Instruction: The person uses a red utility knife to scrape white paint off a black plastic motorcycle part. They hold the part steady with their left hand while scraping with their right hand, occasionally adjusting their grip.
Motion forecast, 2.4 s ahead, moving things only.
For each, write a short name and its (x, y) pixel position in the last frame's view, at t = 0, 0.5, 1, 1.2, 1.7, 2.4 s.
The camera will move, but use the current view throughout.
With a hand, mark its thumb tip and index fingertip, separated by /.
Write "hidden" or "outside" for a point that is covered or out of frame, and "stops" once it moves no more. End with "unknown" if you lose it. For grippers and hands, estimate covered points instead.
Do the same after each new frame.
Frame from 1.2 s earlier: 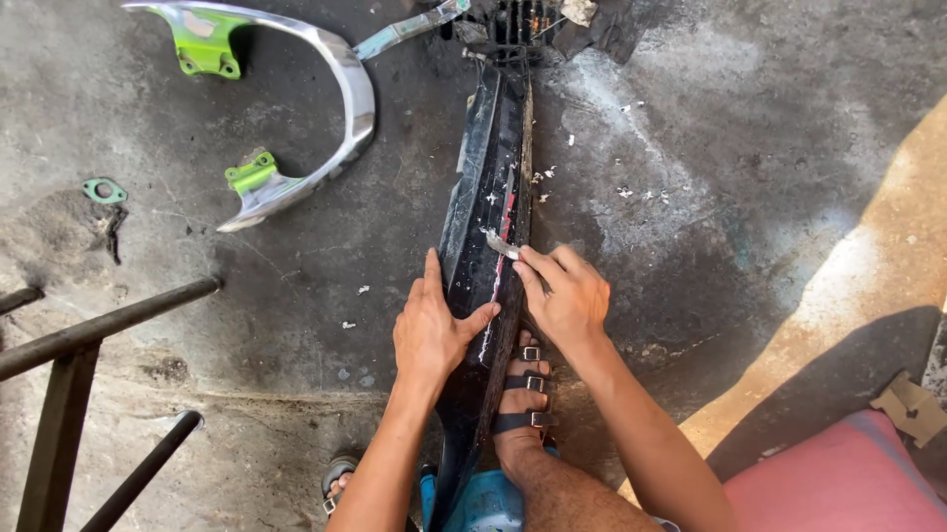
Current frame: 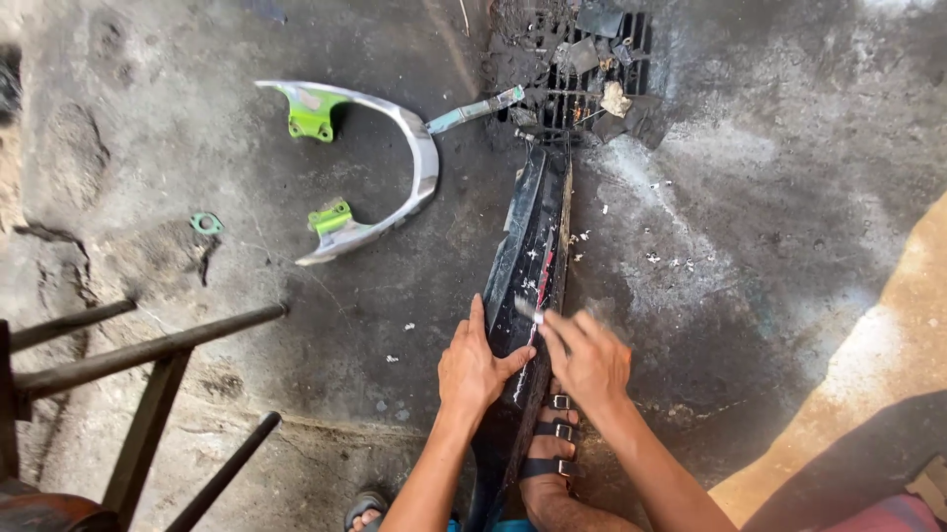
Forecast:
red utility knife: (540, 318) (546, 305) (536, 327) (538, 320) (552, 296) (519, 312)
black plastic motorcycle panel: (522, 318) (519, 312) (520, 309) (518, 309) (515, 310) (487, 315)
left hand: (530, 354)/(474, 303) (527, 351)/(468, 298) (528, 348)/(466, 297) (526, 349)/(465, 298) (524, 360)/(463, 298) (458, 336)/(442, 316)
right hand: (547, 328)/(547, 319) (551, 320)/(555, 306) (545, 332)/(548, 319) (548, 326)/(551, 315) (553, 307)/(558, 300) (513, 319)/(522, 306)

